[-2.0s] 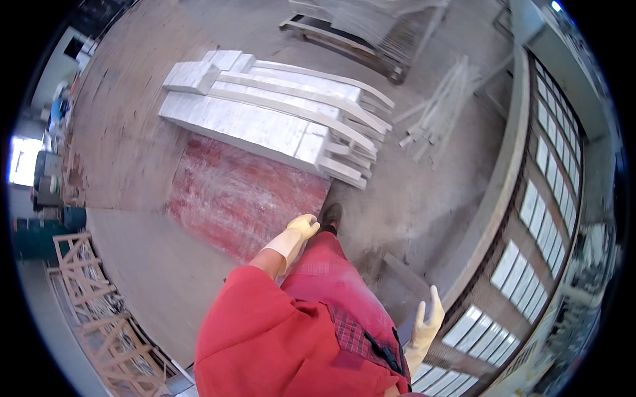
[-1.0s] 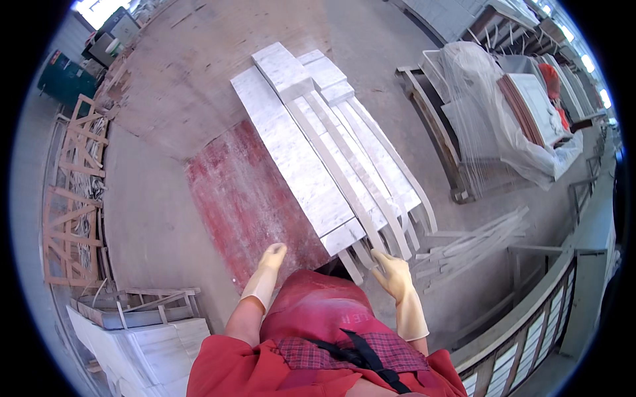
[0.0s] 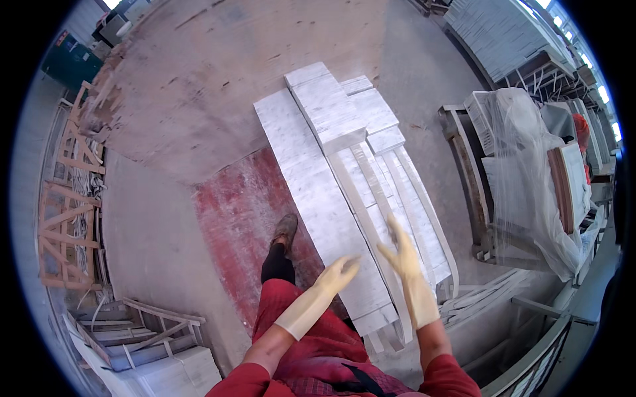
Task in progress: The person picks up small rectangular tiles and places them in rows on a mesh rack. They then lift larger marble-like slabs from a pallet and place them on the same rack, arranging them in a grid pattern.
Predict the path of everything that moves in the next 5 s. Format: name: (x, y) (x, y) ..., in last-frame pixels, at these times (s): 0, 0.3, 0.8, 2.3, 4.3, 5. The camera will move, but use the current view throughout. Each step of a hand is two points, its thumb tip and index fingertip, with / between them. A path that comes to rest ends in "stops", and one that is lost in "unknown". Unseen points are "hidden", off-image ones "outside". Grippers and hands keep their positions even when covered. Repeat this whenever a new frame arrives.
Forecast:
thick stack of white marble tiles: (342, 135) (342, 135) (343, 135) (323, 206) (393, 350) (388, 363)
small stack of white marble tiles: hidden (338, 122) (338, 122) (335, 117) (423, 359) (425, 364)
left hand: (357, 267)/(356, 256) (338, 226)/(338, 217) (338, 207)/(337, 195) (302, 192)/(320, 192) (392, 345)/(406, 344) (395, 364)/(402, 353)
right hand: (381, 246)/(391, 217) (358, 157)/(370, 124) (353, 142)/(355, 108) (344, 122)/(345, 92) (436, 365)/(438, 346) (435, 374)/(437, 358)

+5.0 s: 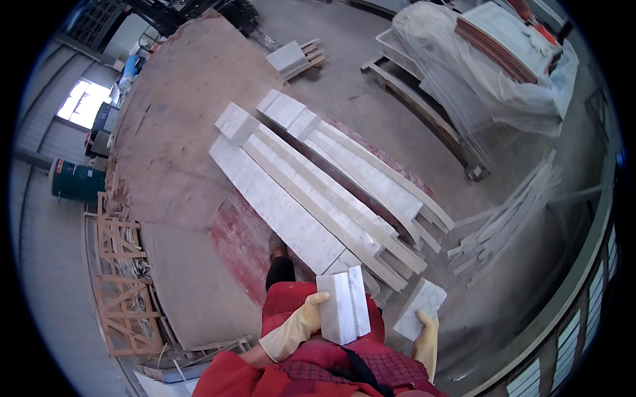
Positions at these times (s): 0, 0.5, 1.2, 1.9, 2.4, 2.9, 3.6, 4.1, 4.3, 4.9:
thick stack of white marble tiles: (343, 305) (356, 307) (336, 304) (305, 334) (192, 325) (264, 380) (276, 372) (287, 366) (295, 372) outside
small stack of white marble tiles: (419, 309) (425, 315) (415, 301) (383, 351) outside outside outside outside outside outside
left hand: (324, 295)/(348, 289) (340, 296)/(361, 292) (316, 298)/(337, 290) (286, 327)/(310, 321) (166, 323)/(184, 301) (242, 375)/(260, 366) (255, 364)/(278, 358) (265, 359)/(294, 350) (281, 371)/(312, 363) outside
right hand: (419, 314)/(424, 296) (424, 319)/(429, 305) (414, 305)/(421, 289) (386, 352)/(390, 335) outside/(361, 390) outside/(377, 393) outside outside outside outside

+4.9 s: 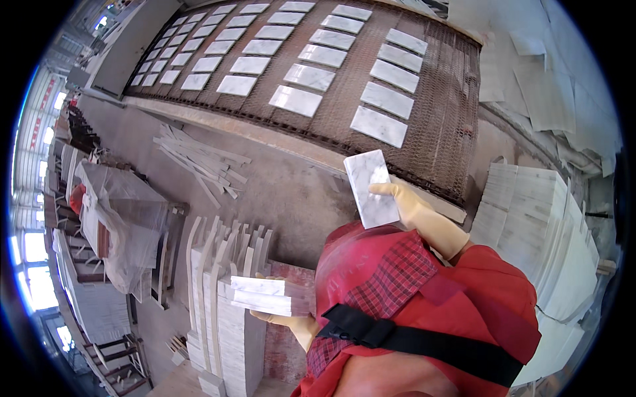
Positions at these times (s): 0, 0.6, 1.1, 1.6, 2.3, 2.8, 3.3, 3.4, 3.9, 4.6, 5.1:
thick stack of white marble tiles: (266, 297) (303, 247) (304, 230) (308, 221) (318, 227) hidden hidden hidden hidden (342, 240) (340, 226)
small stack of white marble tiles: (372, 189) (447, 167) (449, 163) (443, 155) (443, 157) (443, 157) (443, 157) (443, 157) (443, 157) (443, 157) (433, 156)
white marble tile: hidden hidden hidden hidden (451, 101) (413, 28) (410, 29) (415, 27) (462, 60) (467, 63) (467, 63)
left hand: (251, 312)/(254, 278) (281, 257)/(285, 230) (281, 239)/(281, 212) (285, 228)/(292, 205) (294, 230)/(303, 214) unknown
right hand: (371, 187)/(363, 179) (446, 177)/(443, 156) (450, 170)/(445, 155) (444, 177)/(447, 137) (451, 129)/(453, 90) (421, 42)/(414, 19) (416, 42)/(407, 19) (420, 40)/(413, 17) (466, 75)/(459, 51) (458, 87)/(453, 66) (431, 181)/(436, 140)

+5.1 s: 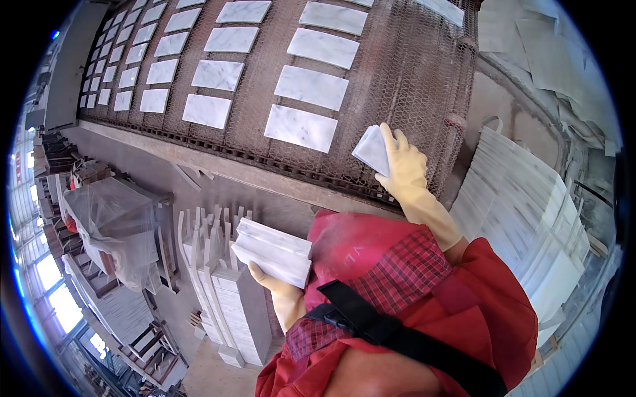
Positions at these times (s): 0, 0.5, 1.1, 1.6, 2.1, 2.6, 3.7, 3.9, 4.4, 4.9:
thick stack of white marble tiles: (272, 252) (276, 258) (278, 263) (277, 263) (280, 258) (281, 258) (287, 260) (289, 260) (294, 229) (318, 208)
small stack of white marble tiles: (380, 152) (382, 150) (389, 158) (402, 124) (402, 122) (400, 121) (421, 61) (416, 54) stops
left hand: (244, 264)/(257, 234) (250, 273)/(258, 241) (256, 277)/(262, 247) (257, 274)/(261, 247) (256, 268)/(262, 242) (256, 270)/(262, 242) (265, 271)/(268, 246) (266, 271)/(269, 244) (260, 243)/(275, 205) (284, 223)/(298, 176)
right hand: (381, 178)/(386, 126) (390, 172)/(380, 122) (398, 176)/(386, 130) (406, 150)/(400, 98) (407, 145)/(396, 96) (404, 146)/(394, 96) (418, 81)/(413, 40) (414, 69)/(409, 34) (342, 227)/(327, 206) (358, 200)/(350, 199)

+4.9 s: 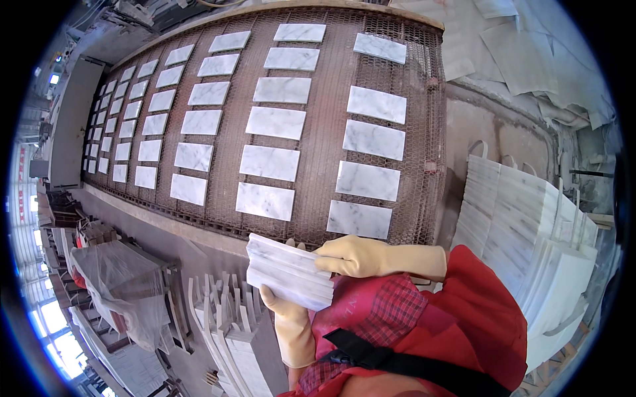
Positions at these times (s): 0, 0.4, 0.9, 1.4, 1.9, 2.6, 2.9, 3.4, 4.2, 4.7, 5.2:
thick stack of white marble tiles: (289, 272) (310, 255) (303, 276) (308, 276) (306, 277) (276, 317) (277, 320) (290, 305) (376, 252) (420, 234) (416, 229)
white marble tile: (293, 252) (316, 219) (371, 78) (375, 77) (368, 78) stops
left hand: (256, 288)/(270, 244) (273, 265)/(292, 240) (274, 282)/(292, 263) (280, 282)/(295, 263) (278, 286)/(292, 261) (258, 332)/(259, 287) (257, 338)/(258, 292) (273, 326)/(268, 278) (355, 257)/(345, 232) (311, 272)/(315, 253) (305, 277)/(310, 258)
right hand: (320, 262)/(316, 261) (343, 207)/(340, 210) (398, 63)/(397, 69) (402, 64)/(399, 65) (354, 197)/(345, 171) (313, 347)/(282, 296) (316, 346)/(284, 298) (318, 328)/(296, 277) (386, 258)/(364, 225) (425, 242)/(416, 208) (423, 236)/(426, 200)

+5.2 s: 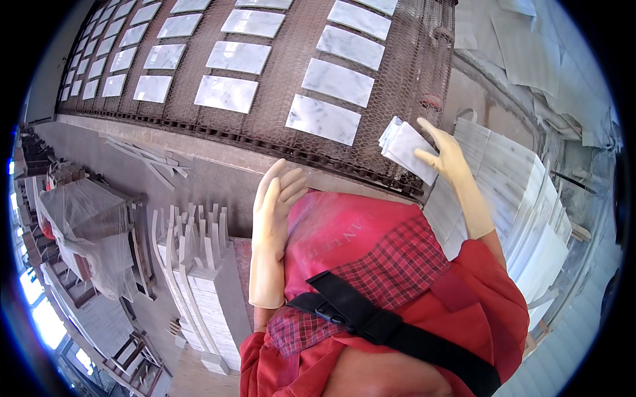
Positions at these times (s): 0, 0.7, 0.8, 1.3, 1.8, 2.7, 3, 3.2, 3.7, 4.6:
thick stack of white marble tiles: (409, 150) (409, 150) (409, 150) (409, 150) (409, 150) (409, 150) (400, 147) (404, 153) (405, 154) (440, 33)
white marble tile: hidden (423, 127) (430, 107) (425, 104) (430, 75) (438, 55) stops
left hand: (273, 179)/(282, 163) (264, 181)/(273, 165) (266, 179)/(274, 165) (248, 183)/(256, 170) (252, 187)/(257, 174) (258, 183)/(264, 170) (256, 179)/(262, 165) (255, 183)/(262, 168) (262, 182)/(265, 169) (277, 178)/(275, 168)
right hand: (412, 160)/(418, 123) (422, 155)/(425, 102) (429, 134)/(430, 85) (428, 123)/(420, 78) (432, 96)/(422, 56) (402, 172)/(401, 125) (403, 171)/(396, 128) (409, 170)/(397, 133) (413, 175)/(393, 138) (443, 48)/(438, 18)

